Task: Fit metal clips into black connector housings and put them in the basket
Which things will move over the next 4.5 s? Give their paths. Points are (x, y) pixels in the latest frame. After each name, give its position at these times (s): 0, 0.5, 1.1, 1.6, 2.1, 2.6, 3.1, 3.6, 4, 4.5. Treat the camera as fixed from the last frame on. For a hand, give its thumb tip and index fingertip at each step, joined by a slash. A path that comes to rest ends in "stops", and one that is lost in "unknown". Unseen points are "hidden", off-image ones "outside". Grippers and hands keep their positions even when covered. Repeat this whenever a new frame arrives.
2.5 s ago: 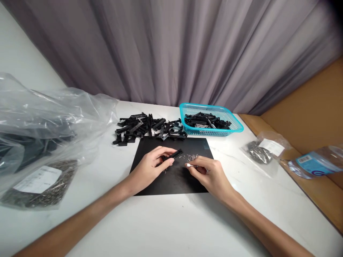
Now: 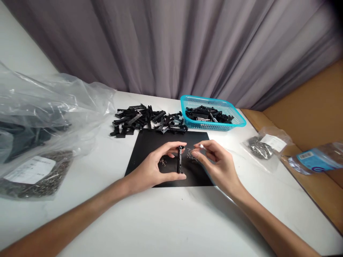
black connector housing: (180, 160) (181, 162) (182, 165) (182, 165) (182, 166) (182, 168) (182, 167) (183, 165) (181, 164) (182, 167)
thin white-tipped metal tool: (206, 150) (208, 154) (200, 156) (199, 156) (199, 157) (197, 173) (203, 172) (205, 146) (200, 151) (195, 156)
left hand: (185, 177)/(185, 146) (186, 182)/(186, 148) (189, 183)/(187, 151) (189, 183)/(187, 151) (189, 184)/(187, 152) (188, 186)/(189, 155) (189, 186)/(188, 152) (189, 186)/(189, 154) (188, 182)/(186, 154) (189, 185)/(187, 156)
right hand: (195, 153)/(196, 149) (195, 153)/(195, 156) (192, 155)/(188, 156) (192, 155)/(187, 156) (192, 155)/(188, 154) (190, 159)/(187, 163) (192, 159)/(183, 156) (200, 150)/(193, 146) (197, 154)/(197, 152) (193, 157)/(191, 157)

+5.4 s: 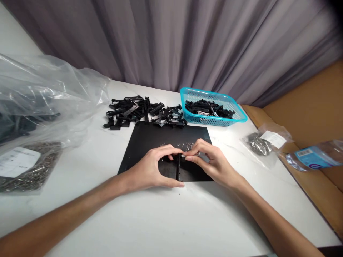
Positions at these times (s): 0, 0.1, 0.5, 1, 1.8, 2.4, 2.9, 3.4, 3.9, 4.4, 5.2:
black connector housing: (178, 168) (178, 168) (179, 168) (168, 139) (173, 178) (175, 189) (169, 170) (148, 131) (157, 152) (157, 144) (161, 141)
thin white-tipped metal tool: (190, 155) (190, 155) (191, 155) (191, 154) (181, 150) (176, 147) (176, 146) (176, 151) (176, 151) (175, 155) (175, 157)
left hand: (187, 188)/(186, 157) (186, 188)/(186, 157) (187, 188)/(186, 157) (178, 152)/(175, 132) (187, 213)/(178, 161) (176, 212)/(170, 183) (173, 187)/(167, 168) (155, 137)/(154, 130) (159, 163)/(160, 148) (160, 154)/(160, 143) (167, 155)/(164, 130)
right hand: (188, 157)/(189, 160) (188, 157)/(189, 160) (188, 158)/(188, 162) (188, 153)/(184, 152) (176, 159)/(166, 151) (176, 159)/(164, 145) (184, 155)/(168, 145) (178, 159)/(166, 148) (173, 159)/(166, 149) (169, 166)/(161, 155) (171, 167)/(164, 158)

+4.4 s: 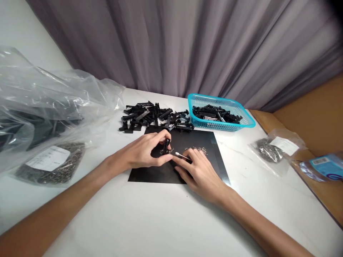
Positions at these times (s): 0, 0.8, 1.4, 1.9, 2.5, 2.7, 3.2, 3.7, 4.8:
black connector housing: (166, 146) (171, 143) (176, 148) (178, 150) (179, 151) (179, 151) (178, 149) (180, 153) (182, 160)
thin white-tipped metal tool: (183, 157) (183, 158) (193, 149) (204, 152) (193, 156) (193, 156) (193, 154) (193, 157) (192, 164)
left hand: (169, 156)/(170, 145) (176, 156)/(174, 133) (181, 163)/(182, 136) (183, 165)/(185, 138) (180, 162)/(187, 138) (179, 161)/(186, 138) (178, 159)/(185, 136) (180, 162)/(187, 140) (181, 167)/(188, 148)
right hand: (178, 167)/(170, 156) (179, 167)/(172, 160) (190, 157)/(182, 154) (198, 154)/(194, 155) (184, 162)/(183, 165) (183, 162)/(183, 164) (183, 160)/(183, 163) (185, 164)/(182, 168) (188, 174)/(184, 176)

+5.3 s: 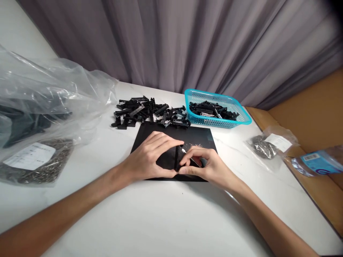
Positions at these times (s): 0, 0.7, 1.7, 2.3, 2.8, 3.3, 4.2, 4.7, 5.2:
black connector housing: (177, 158) (179, 153) (177, 149) (177, 152) (175, 153) (176, 152) (172, 139) (216, 110) hidden
thin white-tipped metal tool: (190, 157) (196, 152) (207, 153) (195, 155) (194, 157) (194, 157) (193, 147) (233, 128) (233, 127)
left hand: (176, 163)/(184, 146) (181, 164)/(185, 141) (183, 165)/(183, 139) (182, 169)/(184, 145) (182, 167)/(181, 146) (183, 167)/(181, 146) (176, 150)/(173, 128) (160, 133)/(160, 123) (145, 128)/(153, 120)
right hand: (177, 172)/(181, 167) (188, 163)/(185, 159) (198, 152)/(185, 152) (193, 155)/(189, 160) (189, 156)/(184, 163) (189, 156)/(182, 162) (177, 150)/(179, 151) (226, 122)/(225, 121) (227, 123)/(225, 118)

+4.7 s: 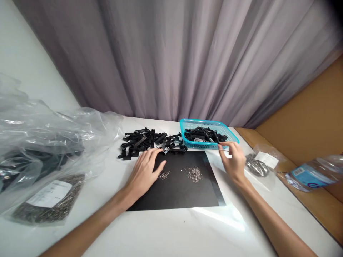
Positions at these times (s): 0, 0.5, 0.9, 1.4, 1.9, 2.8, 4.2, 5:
black connector housing: hidden hidden (153, 150) (153, 151) (181, 175) (181, 183) (177, 173) (178, 175)
thin white-tipped metal tool: (227, 151) (227, 150) (188, 181) (186, 191) (200, 184) (198, 192) (198, 181) (197, 179)
left hand: (164, 161)/(164, 151) (151, 157)/(157, 149) (153, 156)/(158, 151) (156, 152)/(155, 150) (176, 181)/(180, 181) (182, 200)/(182, 170) (179, 186)/(179, 161) (180, 188)/(182, 162)
right hand: (220, 146)/(220, 145) (221, 147)/(219, 142) (182, 184)/(177, 171) (178, 196)/(173, 180) (186, 180)/(182, 171) (188, 182)/(186, 178) (188, 179)/(187, 184) (189, 179)/(188, 183)

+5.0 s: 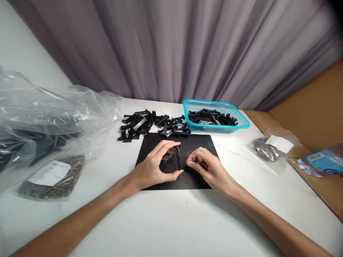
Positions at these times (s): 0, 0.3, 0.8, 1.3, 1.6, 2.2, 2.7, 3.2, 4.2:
black connector housing: (178, 158) (180, 160) (186, 170) (185, 169) (185, 169) (184, 168) (183, 168) (184, 164) (184, 168)
thin white-tipped metal tool: (198, 162) (199, 160) (196, 163) (195, 164) (194, 165) (191, 170) (188, 175) (204, 151) (193, 155)
left hand: (180, 170)/(182, 145) (181, 173)/(185, 147) (185, 183)/(190, 157) (184, 182)/(189, 155) (183, 181)/(189, 155) (185, 179)/(190, 154) (184, 178)/(189, 155) (184, 176)/(187, 152) (185, 181)/(187, 159)
right hand: (189, 162)/(188, 166) (192, 159)/(191, 163) (196, 160)/(190, 159) (194, 161)/(188, 160) (191, 160)/(190, 160) (192, 161)/(189, 158) (194, 165)/(184, 158) (197, 152)/(192, 145) (195, 151)/(189, 156)

